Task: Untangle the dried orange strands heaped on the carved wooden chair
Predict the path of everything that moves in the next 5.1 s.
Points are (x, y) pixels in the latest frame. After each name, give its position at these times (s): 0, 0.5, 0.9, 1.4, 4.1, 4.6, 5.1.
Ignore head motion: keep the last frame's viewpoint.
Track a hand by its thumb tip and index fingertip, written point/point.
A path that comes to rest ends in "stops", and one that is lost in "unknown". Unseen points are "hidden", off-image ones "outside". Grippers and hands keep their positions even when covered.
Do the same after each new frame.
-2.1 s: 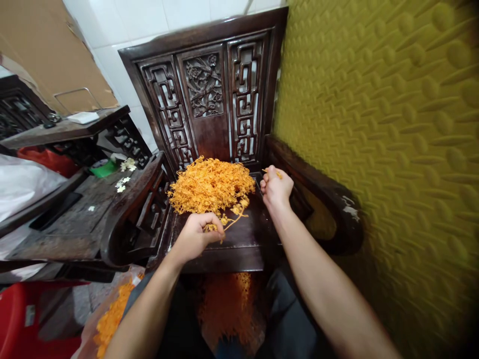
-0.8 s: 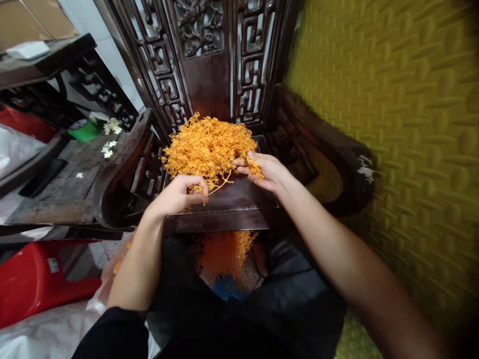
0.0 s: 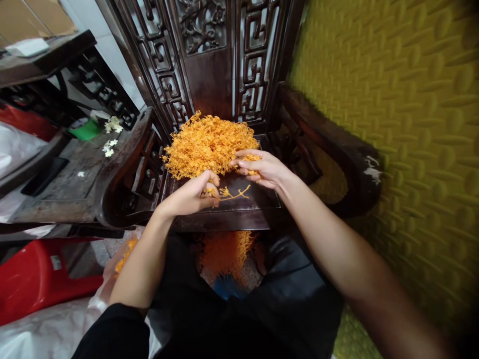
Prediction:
short orange sprig: (227, 195) (221, 185) (215, 203) (214, 191) hidden hidden hidden
handful of orange florets: (252, 163) (247, 162) (259, 158) (234, 182) (203, 213) (120, 257) hidden
left hand: (218, 202)/(217, 189) (214, 196)/(210, 185) (217, 207)/(212, 192) (216, 198)/(215, 162) (223, 215)/(209, 185) (127, 242)/(126, 241) (153, 269)/(142, 253)
right hand: (238, 165)/(236, 156) (227, 161)/(237, 170) (251, 133)/(260, 147) (213, 179)/(214, 182) (239, 180)/(183, 198) (198, 183)/(176, 204) (217, 166)/(196, 187)

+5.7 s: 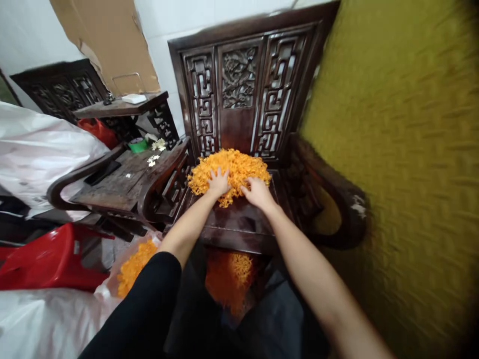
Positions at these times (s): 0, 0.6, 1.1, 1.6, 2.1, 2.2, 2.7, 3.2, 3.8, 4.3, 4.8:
heap of tangled orange strands: (229, 174) (224, 178) (229, 176) (239, 185) (238, 182) stops
branching orange sprig: hidden hidden (252, 169) (290, 140) (252, 165) (248, 168) (229, 199) (228, 201) (233, 197) (233, 198) (228, 208)
left hand: (232, 187)/(230, 171) (236, 191)/(236, 176) (227, 190)/(220, 167) (225, 189)/(215, 172) (220, 160)/(228, 161) (227, 165)/(236, 160) (229, 180)/(226, 182) (229, 175)/(228, 175) (231, 169)/(230, 172) (236, 173)/(233, 177) (230, 174)/(224, 177)

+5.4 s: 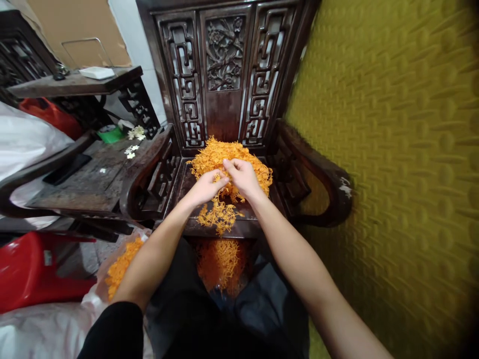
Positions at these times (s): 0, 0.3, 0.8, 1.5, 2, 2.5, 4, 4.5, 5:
branching orange sprig: (220, 206) (214, 207) (212, 197) (224, 194) (218, 176) (226, 177) (224, 182) (218, 179) (218, 183)
left hand: (230, 178)/(224, 183) (230, 182)/(224, 184) (210, 156)/(215, 159) (230, 164)/(227, 167) (218, 157)/(216, 157) (225, 155)/(224, 157) (224, 166)/(225, 166) (211, 157)/(213, 157) (227, 163)/(225, 159)
right hand: (223, 158)/(226, 172) (249, 150)/(246, 162) (253, 148)/(253, 154) (230, 157)/(230, 165) (262, 143)/(256, 155) (238, 155)/(236, 159) (237, 169)/(240, 168) (220, 168)/(219, 171) (227, 165)/(233, 176)

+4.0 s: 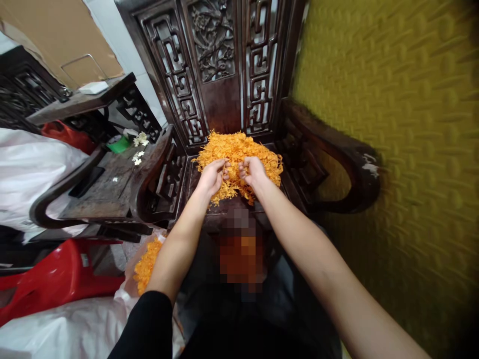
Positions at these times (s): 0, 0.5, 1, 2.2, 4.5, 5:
long branching orange sprig: hidden hidden hidden hidden (318, 169) (236, 191)
left hand: (226, 160)/(228, 160) (211, 153)/(213, 153) (228, 157)/(225, 154) (227, 151)/(211, 137) (239, 175)/(244, 168) (237, 173)/(239, 170)
right hand: (241, 162)/(245, 160) (221, 164)/(221, 166) (228, 160)/(236, 171) (226, 161)/(224, 167) (329, 121)/(321, 137) (247, 168)/(250, 173)

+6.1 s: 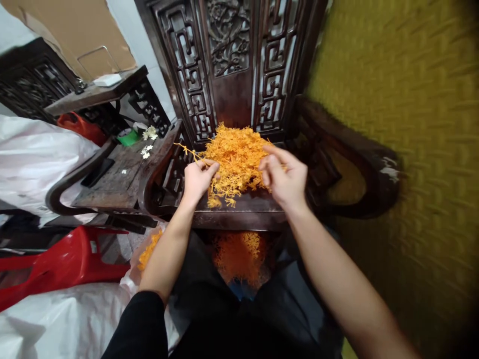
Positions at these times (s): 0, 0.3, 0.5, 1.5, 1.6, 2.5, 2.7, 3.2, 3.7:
long branching orange sprig: (222, 182) (228, 185) (228, 185) (222, 182) (225, 182) (228, 201) (231, 194) (230, 197) (232, 200)
left hand: (220, 163)/(218, 166) (235, 165)/(231, 166) (233, 164)/(229, 166) (219, 152)/(215, 156) (220, 154)/(216, 156) (237, 168)/(234, 172) (240, 171)/(220, 174) (234, 162)/(228, 166) (239, 164)/(236, 168)
right hand: (271, 154)/(264, 151) (231, 178)/(231, 168) (235, 175)/(233, 173) (245, 165)/(241, 176) (241, 169)/(237, 179) (272, 155)/(268, 143) (262, 154)/(255, 157) (249, 168)/(243, 164) (251, 166)/(248, 156)

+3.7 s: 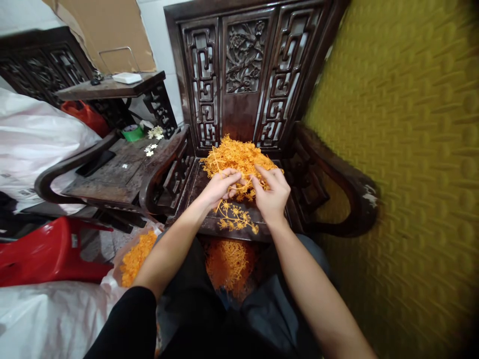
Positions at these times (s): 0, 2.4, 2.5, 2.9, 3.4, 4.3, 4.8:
long branching orange sprig: (233, 206) (238, 191) (238, 191) (215, 178) (243, 187) (238, 190) (231, 199)
left hand: (245, 173)/(240, 177) (248, 170)/(231, 171) (247, 169)/(231, 171) (217, 157)/(208, 159) (250, 179)/(248, 175) (235, 168)/(229, 166) (231, 180)/(231, 162)
right hand: (255, 176)/(253, 167) (244, 178)/(243, 178) (244, 178)/(241, 181) (247, 181)/(249, 189) (262, 173)/(254, 172) (272, 170)/(268, 168) (238, 189)/(238, 198)

